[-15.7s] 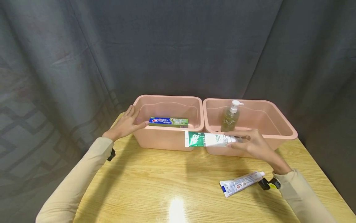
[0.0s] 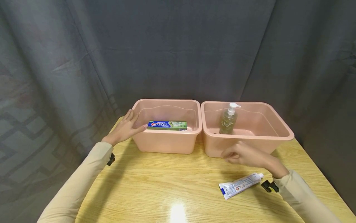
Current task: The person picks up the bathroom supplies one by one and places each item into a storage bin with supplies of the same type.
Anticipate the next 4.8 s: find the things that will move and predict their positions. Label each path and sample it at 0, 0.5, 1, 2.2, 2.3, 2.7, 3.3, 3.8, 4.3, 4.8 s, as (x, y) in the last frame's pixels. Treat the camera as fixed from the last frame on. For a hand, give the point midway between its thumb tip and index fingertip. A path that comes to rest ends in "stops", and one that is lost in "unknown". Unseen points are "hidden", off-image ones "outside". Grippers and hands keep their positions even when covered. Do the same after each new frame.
right hand: (226, 162) (232, 168) (237, 172) (246, 180) (247, 181) (248, 183) (251, 187) (250, 186) (249, 185) (247, 182)

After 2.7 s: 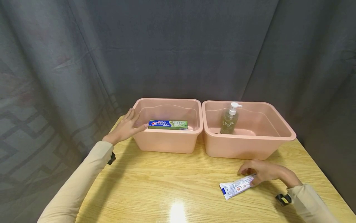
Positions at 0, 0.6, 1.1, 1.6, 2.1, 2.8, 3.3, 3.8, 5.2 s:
white and blue toothpaste tube: (240, 186) (240, 186) (240, 186) (238, 184) (236, 181) (232, 178) (230, 175) (228, 169) (225, 160)
right hand: (249, 183) (252, 187) (252, 187) (250, 186) (248, 182) (243, 178) (241, 174) (239, 168) (236, 160)

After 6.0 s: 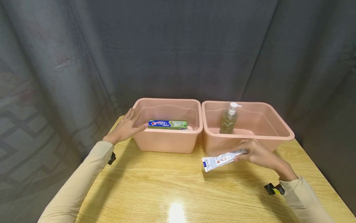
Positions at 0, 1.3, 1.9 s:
white and blue toothpaste tube: (224, 159) (220, 149) (216, 143)
right hand: (236, 158) (233, 149) (230, 142)

